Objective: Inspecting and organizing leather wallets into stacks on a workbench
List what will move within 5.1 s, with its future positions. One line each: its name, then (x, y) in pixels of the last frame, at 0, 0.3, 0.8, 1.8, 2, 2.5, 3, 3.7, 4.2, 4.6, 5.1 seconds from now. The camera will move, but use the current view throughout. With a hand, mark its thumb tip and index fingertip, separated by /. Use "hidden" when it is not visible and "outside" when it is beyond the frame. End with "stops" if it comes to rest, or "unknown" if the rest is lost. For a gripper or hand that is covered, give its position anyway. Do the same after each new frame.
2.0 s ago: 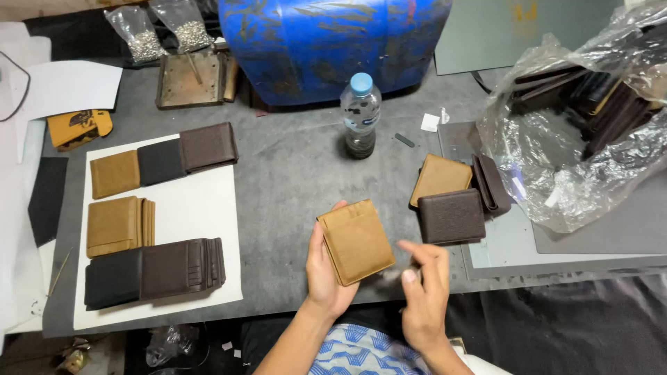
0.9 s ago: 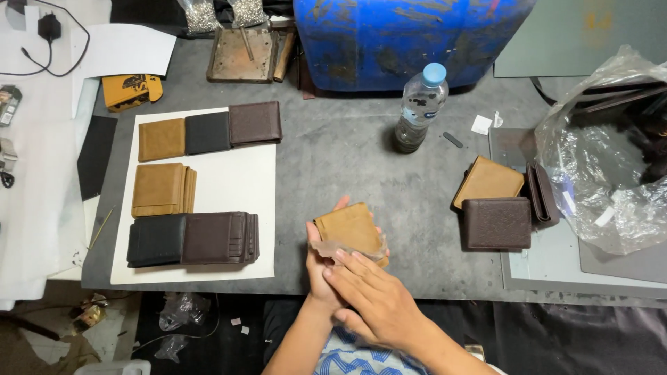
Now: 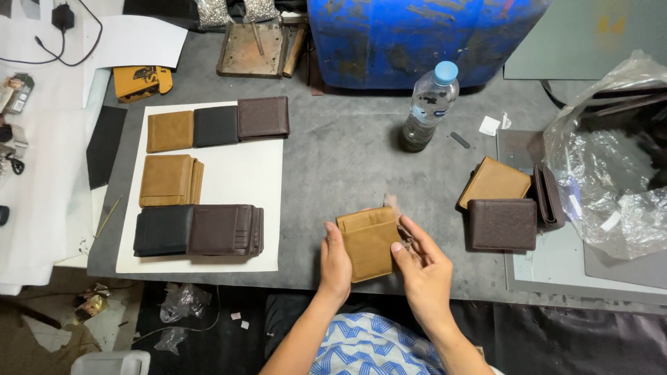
tan leather bifold wallet: (369, 245) (370, 249) (367, 228) (332, 228) (328, 232) (356, 250) (366, 267) (369, 218) (338, 244) (325, 234) (355, 239)
tan leather card holder insert: hidden hidden hidden hidden hidden hidden hidden hidden (352, 276) (362, 266) (368, 245)
small grey-brown wiping cloth: (398, 221) (408, 256) (329, 221) (357, 218) (361, 218) (376, 217) (377, 219) (388, 278) (379, 261) (402, 304) hidden
left hand: (326, 225)/(352, 226) (333, 220)/(356, 221) (310, 224)/(359, 200) (305, 213)/(340, 190) (294, 217)/(327, 197) (336, 240)/(370, 207) (358, 285)/(373, 229) (325, 243)/(328, 197) (322, 249)/(333, 207) (296, 225)/(314, 197) (337, 225)/(357, 208)
right hand: (396, 245)/(403, 219) (390, 257)/(397, 227) (329, 309)/(325, 244) (330, 270)/(345, 215) (354, 265)/(349, 241) (382, 248)/(378, 220) (384, 286)/(361, 246) (396, 236)/(387, 223) (361, 254)/(369, 250) (382, 259)/(387, 264) (390, 253)/(397, 243)

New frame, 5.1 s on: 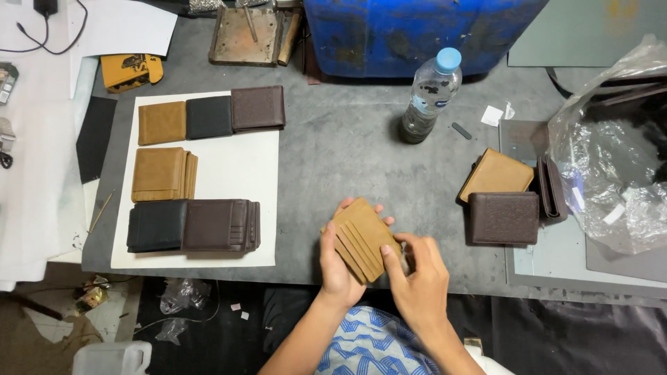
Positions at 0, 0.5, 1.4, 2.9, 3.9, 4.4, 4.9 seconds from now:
tan leather bifold wallet: (352, 235) (348, 231) (336, 230) (339, 228) (335, 229) (330, 230) (309, 228)
tan leather card holder insert: (365, 241) (351, 229) (336, 226) (338, 226) (327, 232) (342, 250) (378, 251)
small grey-brown wiping cloth: hidden hidden (354, 273) hidden (334, 286) (365, 304) (391, 319)
left hand: (333, 221)/(354, 203) (326, 217)/(342, 203) (307, 199)/(329, 195) (315, 218)/(334, 201) (288, 210)/(313, 198) (288, 216)/(317, 201) (256, 230)/(290, 194)
right hand: (388, 248)/(395, 238) (330, 319)/(330, 257) (362, 272)/(347, 274) (315, 332)/(325, 254) (344, 285)/(330, 283) (365, 269)/(357, 255) (397, 254)/(408, 241)

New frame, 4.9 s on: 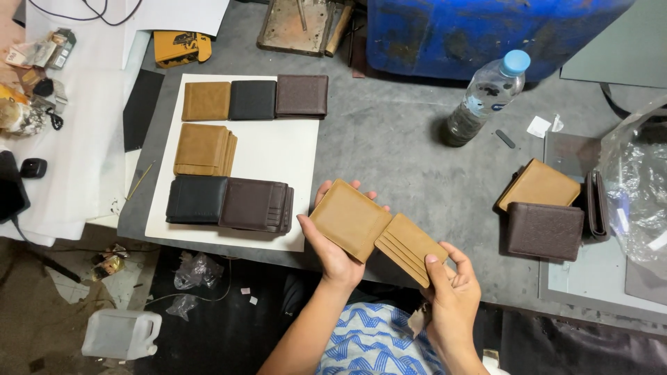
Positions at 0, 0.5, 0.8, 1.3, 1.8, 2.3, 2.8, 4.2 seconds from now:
tan leather bifold wallet: (349, 219) (350, 214) (353, 216) (358, 220) (368, 225) (359, 219) stops
tan leather card holder insert: (411, 250) (424, 258) (414, 264) (402, 270) (419, 259) (425, 259) (410, 257) (384, 250)
small grey-brown wiping cloth: (419, 319) (430, 327) (427, 334) (425, 334) (431, 323) (437, 325) (425, 330) (406, 320)
left hand: (298, 215)/(332, 184) (306, 202)/(346, 193) (311, 200)/(347, 195) (332, 220)/(353, 188) (333, 204)/(360, 198) (318, 197)/(351, 200) (323, 208)/(343, 187) (330, 211)/(353, 189)
right hand: (431, 256)/(442, 244) (448, 269)/(457, 257) (438, 270)/(443, 250) (424, 267)/(424, 250) (448, 262)/(447, 246) (452, 267)/(453, 252) (431, 265)/(438, 249) (408, 261)/(410, 233)

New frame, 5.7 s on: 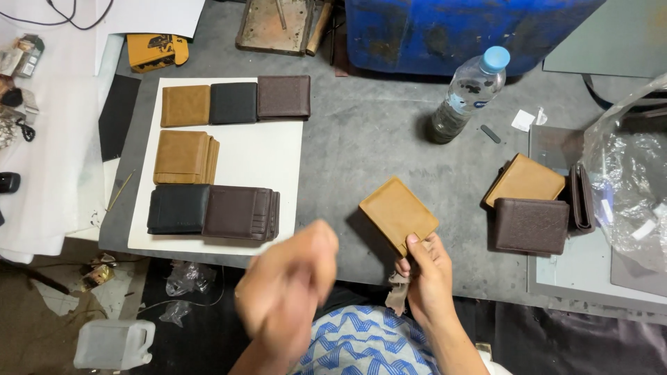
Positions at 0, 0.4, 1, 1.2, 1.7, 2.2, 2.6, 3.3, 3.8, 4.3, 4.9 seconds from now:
tan leather bifold wallet: (399, 215) (405, 216) (403, 222) (400, 219) (363, 238) (364, 249) (371, 217) (362, 244) (357, 252) (371, 280) (375, 268)
small grey-brown wiping cloth: (397, 293) (403, 292) (402, 300) (420, 272) (411, 260) (374, 249) (342, 239) (390, 278) (420, 290) (414, 256) (408, 220)
right hand: (410, 237)/(412, 234) (414, 237)/(419, 239) (414, 243)/(418, 244) (400, 253)/(417, 234) (420, 248)/(428, 218) (361, 266)/(375, 206) (340, 294)/(327, 242) (382, 303)/(388, 290) (433, 285)/(425, 254) (340, 268)/(363, 211) (422, 208)/(411, 194)

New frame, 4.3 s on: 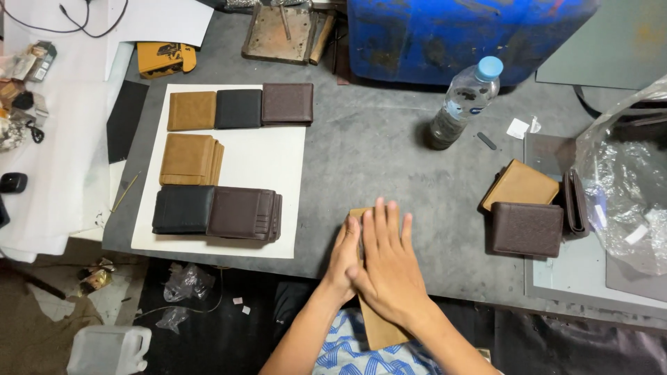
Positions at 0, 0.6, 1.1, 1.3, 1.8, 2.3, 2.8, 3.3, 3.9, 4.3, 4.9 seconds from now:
tan leather bifold wallet: (373, 281) (376, 271) (368, 270) (360, 258) (346, 244) (342, 244) (369, 233) (371, 238) (372, 241) (375, 237) (369, 231)
small grey-brown wiping cloth: (416, 259) (409, 224) (394, 212) (380, 241) (378, 276) (438, 294) (395, 259) (406, 250) (378, 235) (385, 236) (435, 287)
left hand: (360, 212)/(370, 206) (354, 218)/(369, 232) (343, 214)/(355, 232) (331, 206)/(340, 228) (315, 190)/(319, 215) (295, 192)/(323, 194) (391, 230)/(345, 186) (369, 231)/(358, 194) (371, 240)/(369, 202) (372, 242)/(378, 203) (369, 232)/(362, 198)
right hand: (343, 268)/(366, 214) (423, 212)/(412, 198) (397, 218)/(397, 205) (389, 251)/(381, 238) (372, 291)/(364, 289) (442, 266)/(439, 273) (382, 259)/(377, 243) (402, 245)/(398, 234) (380, 248)/(376, 245) (390, 238)/(389, 235) (438, 241)/(427, 277)

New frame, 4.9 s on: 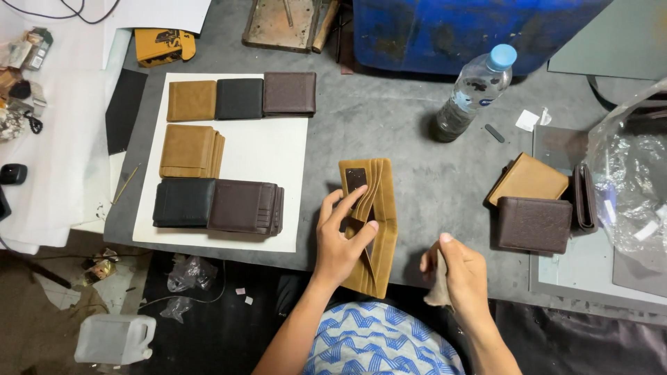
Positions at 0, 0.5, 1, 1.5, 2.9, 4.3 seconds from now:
tan leather bifold wallet: (372, 224) (362, 225) (381, 241) (374, 235) (378, 229) (350, 242)
small grey-brown wiping cloth: (439, 281) (404, 259) (411, 290) hidden (395, 235) (423, 286)
left hand: (373, 224)/(365, 190) (365, 218)/(317, 178) (366, 235)/(353, 206) (379, 240)/(372, 204) (355, 216)/(373, 207) (306, 201)/(329, 221)
right hand: (443, 234)/(431, 271) (380, 252)/(382, 228) (418, 230)/(390, 216) (385, 243)/(385, 214) (418, 239)/(412, 239) (421, 254)/(426, 258)

